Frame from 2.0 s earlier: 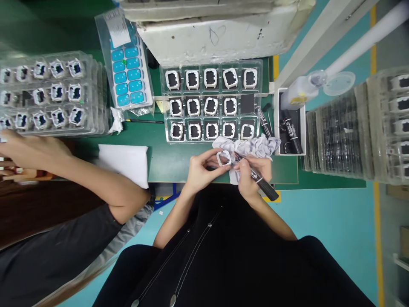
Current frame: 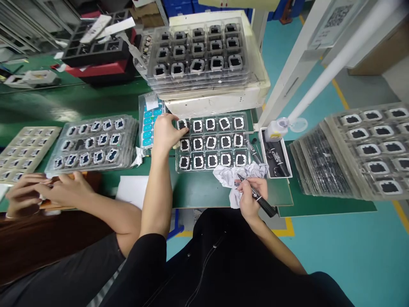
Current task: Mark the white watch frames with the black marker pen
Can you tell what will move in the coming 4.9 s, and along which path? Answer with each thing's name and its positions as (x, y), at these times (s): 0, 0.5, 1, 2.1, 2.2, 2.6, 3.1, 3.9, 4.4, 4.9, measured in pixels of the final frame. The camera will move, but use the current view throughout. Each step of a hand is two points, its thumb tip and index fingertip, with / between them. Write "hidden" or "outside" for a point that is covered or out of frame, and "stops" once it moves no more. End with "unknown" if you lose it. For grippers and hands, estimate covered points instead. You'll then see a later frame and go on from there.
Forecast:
black marker pen: (260, 200) (255, 197) (248, 200) (245, 200) (242, 201) (244, 200) (245, 200) (251, 198) (255, 200) (256, 199)
white watch frame: (182, 126) (222, 178) (224, 183) (225, 182) (224, 183) (225, 183) (225, 183) (226, 182) (225, 181) (183, 126)
left hand: (186, 130)/(179, 122) (231, 186)/(224, 171) (230, 187)/(226, 178) (228, 186)/(227, 178) (228, 186)/(227, 178) (228, 186)/(228, 179) (228, 187)/(228, 179) (233, 188)/(226, 177) (233, 189)/(225, 177) (190, 128)/(184, 121)
right hand: (244, 181)/(246, 182) (239, 181)/(243, 181) (230, 184)/(231, 186) (229, 183)/(228, 185) (227, 183)/(227, 186) (229, 182)/(228, 185) (230, 181)/(229, 186) (232, 181)/(234, 185) (237, 184)/(241, 186) (240, 182)/(243, 187)

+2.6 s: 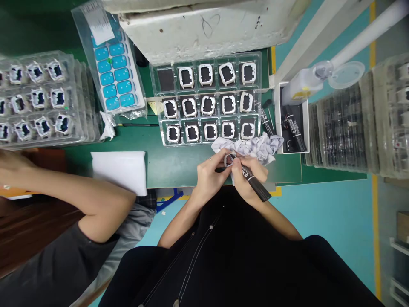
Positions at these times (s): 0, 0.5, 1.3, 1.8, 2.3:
black marker pen: (253, 182) (254, 182) (261, 180) (267, 182) (267, 180)
white watch frame: (229, 159) (229, 159) (230, 159) (229, 158) (164, 76)
left hand: (231, 163)/(232, 154) (231, 163)/(232, 155) (238, 166)/(229, 152) (238, 166)/(228, 152) (178, 81)/(167, 69)
right hand: (235, 160)/(234, 163) (236, 159)/(234, 165) (239, 159)/(241, 164) (244, 163)/(249, 165) (249, 160)/(251, 165)

